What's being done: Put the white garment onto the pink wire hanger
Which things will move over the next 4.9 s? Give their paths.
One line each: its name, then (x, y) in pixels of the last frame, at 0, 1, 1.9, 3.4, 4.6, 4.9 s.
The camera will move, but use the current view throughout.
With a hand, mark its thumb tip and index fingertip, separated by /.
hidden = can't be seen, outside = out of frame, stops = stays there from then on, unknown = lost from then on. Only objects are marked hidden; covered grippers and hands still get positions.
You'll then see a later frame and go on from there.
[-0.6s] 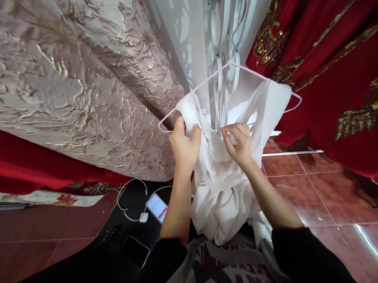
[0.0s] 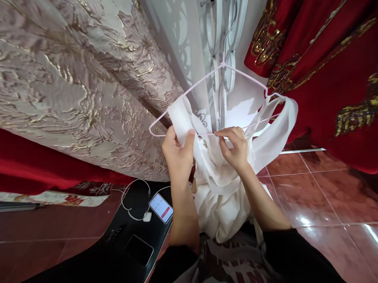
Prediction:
white garment: (224, 182) (222, 180) (226, 183) (226, 180) (231, 174) (226, 176)
pink wire hanger: (223, 101) (219, 101) (222, 101) (232, 98) (225, 97) (223, 97)
left hand: (195, 130)/(189, 128) (169, 134)/(178, 139) (171, 135)/(180, 141) (186, 138)/(192, 137) (180, 109)/(178, 120) (172, 101)/(168, 127)
right hand: (223, 138)/(214, 136) (228, 138)/(221, 134) (274, 103)/(272, 108) (233, 129)/(228, 128) (294, 84)/(290, 91) (272, 77)/(282, 82)

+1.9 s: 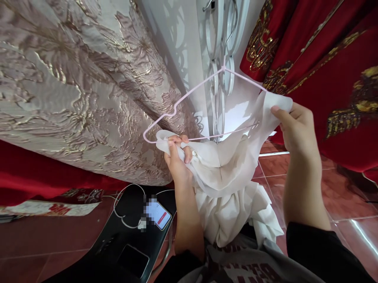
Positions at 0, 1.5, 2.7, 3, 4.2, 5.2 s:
white garment: (227, 185) (226, 182) (232, 175) (228, 177) (224, 180) (227, 185)
pink wire hanger: (221, 104) (230, 101) (225, 100) (223, 100) (222, 100) (218, 105)
left hand: (171, 137)/(180, 144) (185, 141)/(191, 139) (180, 111)/(177, 122) (173, 103)/(167, 129) (152, 128)/(129, 111) (170, 139)/(176, 137)
right hand: (271, 106)/(269, 111) (232, 131)/(227, 130) (288, 89)/(285, 95) (269, 82)/(278, 86) (216, 133)/(215, 134) (261, 115)/(257, 120)

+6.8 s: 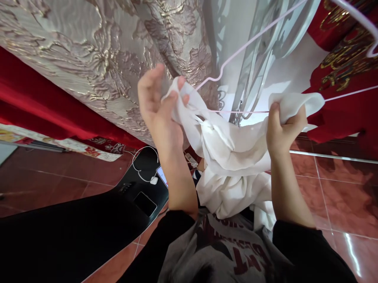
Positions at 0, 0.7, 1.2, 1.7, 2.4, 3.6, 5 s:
white garment: (236, 167) (234, 168) (247, 167) (252, 164) (251, 163) (245, 163) (255, 168)
pink wire hanger: (292, 63) (296, 64) (294, 60) (292, 63) (292, 58) (279, 67) (282, 67)
left hand: (177, 90)/(160, 76) (218, 70)/(228, 55) (226, 50)/(234, 58) (232, 55)/(230, 65) (238, 79)/(229, 54) (161, 94)/(152, 94) (202, 105)/(211, 115)
right hand: (276, 105)/(275, 107) (269, 106)/(269, 110) (370, 102)/(369, 92) outside (256, 99)/(250, 102) (252, 112)/(245, 114) outside/(377, 125)

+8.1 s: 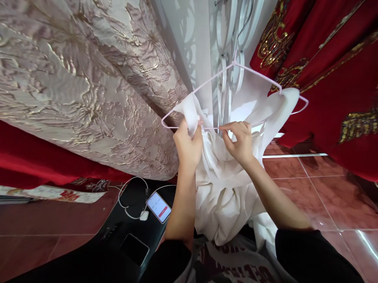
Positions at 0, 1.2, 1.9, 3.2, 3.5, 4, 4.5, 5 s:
white garment: (227, 182) (224, 179) (229, 183) (232, 183) (229, 181) (228, 182) (229, 184) (237, 180)
pink wire hanger: (235, 98) (230, 100) (225, 102) (234, 102) (243, 98) (243, 100) (237, 97) (237, 99)
left hand: (199, 121)/(199, 119) (137, 127)/(135, 124) (183, 132)/(191, 138) (194, 135)/(202, 139) (159, 135)/(172, 131) (189, 108)/(195, 121) (188, 111)/(189, 112) (188, 112)/(188, 117)
right hand: (225, 131)/(219, 132) (223, 134)/(218, 134) (286, 115)/(297, 106) (240, 127)/(236, 136) (249, 122)/(251, 137) (246, 128)/(245, 141) (271, 120)/(260, 124) (324, 86)/(315, 97)

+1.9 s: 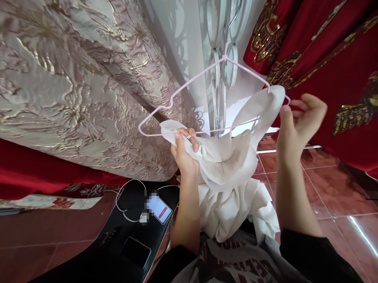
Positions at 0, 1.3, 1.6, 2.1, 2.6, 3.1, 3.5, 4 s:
white garment: (227, 181) (231, 180) (227, 178) (226, 180) (227, 182) (235, 177) (224, 177) (222, 177)
pink wire hanger: (220, 98) (228, 99) (238, 94) (238, 96) (231, 93) (231, 95) (226, 92) (229, 93)
left hand: (177, 131)/(186, 138) (190, 134)/(198, 138) (153, 136)/(167, 131) (182, 106)/(189, 120) (182, 109)/(183, 111) (182, 110)/(182, 115) (174, 110)/(178, 106) (189, 120)/(191, 122)
right hand: (281, 109)/(291, 100) (236, 124)/(232, 133) (244, 118)/(248, 133) (241, 124)/(242, 138) (267, 116)/(256, 120) (318, 79)/(309, 90) (281, 107)/(279, 94) (217, 126)/(216, 127)

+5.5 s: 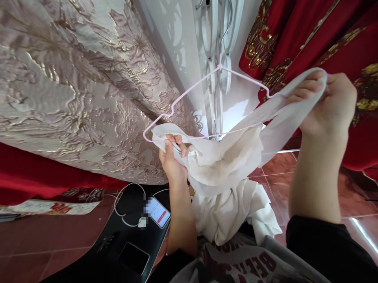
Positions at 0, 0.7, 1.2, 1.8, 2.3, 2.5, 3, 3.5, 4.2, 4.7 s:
white garment: (230, 179) (225, 183) (219, 183) (226, 180) (221, 182) (220, 179) (220, 179) (217, 183) (227, 180) (226, 185)
pink wire hanger: (219, 104) (225, 102) (227, 102) (220, 99) (223, 101) (223, 98) (226, 96) (219, 103) (219, 104) (223, 102)
left hand: (172, 138)/(174, 143) (181, 142)/(184, 144) (153, 112)/(174, 114) (172, 106)/(175, 116) (167, 108)/(176, 116) (179, 120)/(167, 103) (151, 119)/(135, 102) (172, 139)/(180, 135) (172, 140)/(180, 138) (181, 141)/(188, 139)
right hand: (307, 81)/(312, 84) (243, 124)/(237, 123) (242, 130)/(237, 129) (292, 107)/(287, 104) unknown

